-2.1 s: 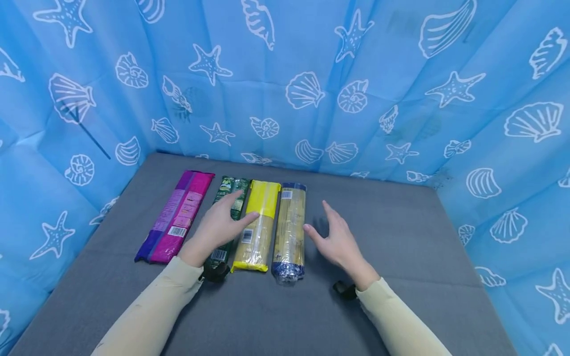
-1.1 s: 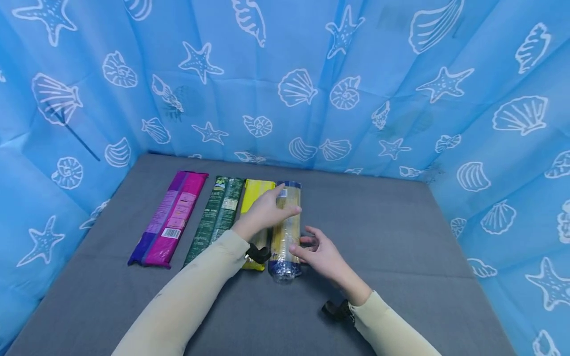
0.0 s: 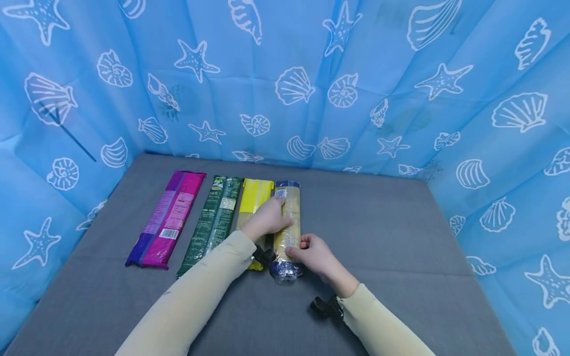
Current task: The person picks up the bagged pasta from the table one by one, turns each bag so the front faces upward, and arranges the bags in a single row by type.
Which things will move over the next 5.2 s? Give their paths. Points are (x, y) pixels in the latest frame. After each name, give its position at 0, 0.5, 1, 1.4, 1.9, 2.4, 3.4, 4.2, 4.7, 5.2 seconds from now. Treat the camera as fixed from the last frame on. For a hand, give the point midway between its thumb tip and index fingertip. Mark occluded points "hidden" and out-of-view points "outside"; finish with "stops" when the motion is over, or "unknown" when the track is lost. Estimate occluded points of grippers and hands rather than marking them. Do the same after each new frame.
clear spaghetti bag with navy ends: (287, 229) (286, 229) (289, 227) (294, 206) (288, 206) (286, 207) (285, 225) (307, 213) (343, 209) (353, 211)
left hand: (295, 209) (293, 206) (294, 200) (294, 187) (287, 191) (285, 192) (285, 199) (299, 205) (341, 230) (355, 236)
right hand: (297, 247) (295, 237) (301, 230) (306, 224) (300, 230) (298, 231) (300, 241) (324, 228) (358, 221) (369, 219)

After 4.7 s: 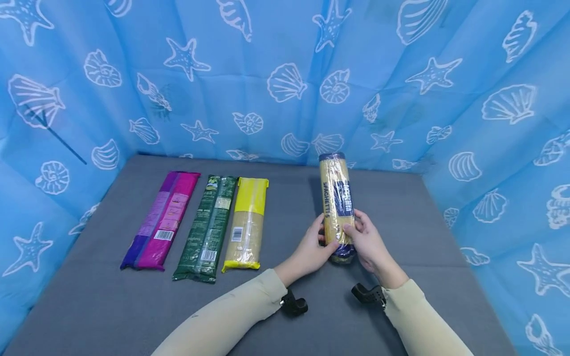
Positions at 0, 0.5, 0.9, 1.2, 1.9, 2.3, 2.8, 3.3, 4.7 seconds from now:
left hand: (336, 226) (350, 232) (349, 232) (349, 233) (324, 218) (285, 207) (254, 200) stops
right hand: (353, 216) (364, 214) (361, 214) (360, 215) (356, 201) (329, 198) (292, 214) (274, 225) (259, 239)

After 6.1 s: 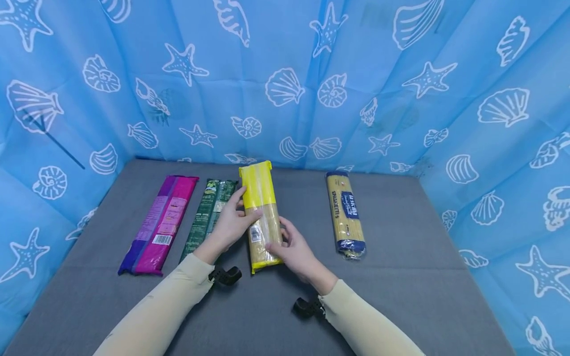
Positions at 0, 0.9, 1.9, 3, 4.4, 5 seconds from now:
yellow pasta bag: (262, 214) (269, 200) (260, 206) (257, 208) (267, 213) (289, 204)
left hand: (258, 198) (264, 192) (256, 193) (252, 190) (264, 193) (282, 200)
right hand: (276, 230) (290, 220) (279, 231) (279, 230) (286, 235) (303, 223)

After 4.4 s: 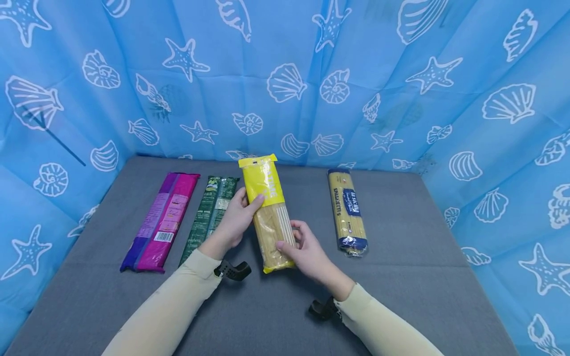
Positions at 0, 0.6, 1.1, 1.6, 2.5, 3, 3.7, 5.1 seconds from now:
yellow pasta bag: (269, 211) (290, 201) (309, 199) (314, 204) stops
left hand: (266, 190) (284, 198) (306, 215) (314, 224) (312, 228) (286, 211) (229, 178) (221, 185)
right hand: (287, 233) (305, 221) (321, 216) (325, 218) (327, 221) (313, 209) (257, 223) (229, 245)

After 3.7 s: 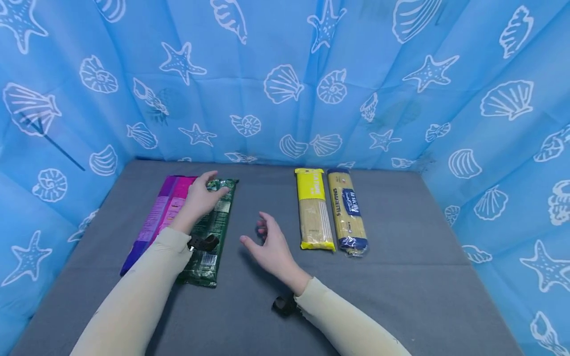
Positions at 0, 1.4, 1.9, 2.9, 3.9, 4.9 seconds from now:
green Olivoilà pasta bag: (209, 229) (216, 234) (217, 234) (229, 226) (247, 210) (244, 201)
left hand: (227, 180) (220, 187) (220, 186) (217, 173) (230, 172) (238, 179)
right hand: (256, 224) (229, 247) (229, 247) (244, 234) (263, 222) (261, 222)

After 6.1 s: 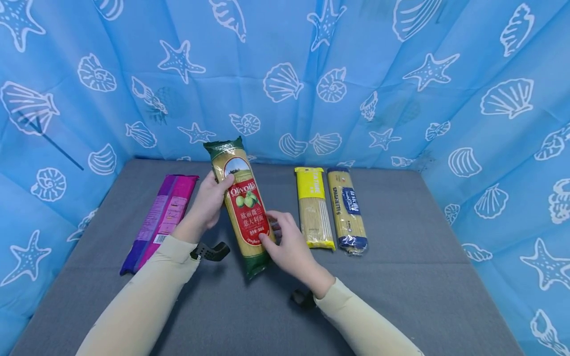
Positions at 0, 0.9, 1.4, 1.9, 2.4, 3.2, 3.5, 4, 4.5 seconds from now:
green Olivoilà pasta bag: (244, 205) (250, 213) (262, 206) (270, 210) (273, 211) stops
left hand: (238, 168) (246, 178) (262, 194) (268, 204) (270, 204) (271, 209) (271, 210) (243, 202) (197, 194)
right hand: (267, 224) (266, 234) (276, 223) (281, 224) (284, 223) (284, 224) (284, 223) (265, 214) (230, 213)

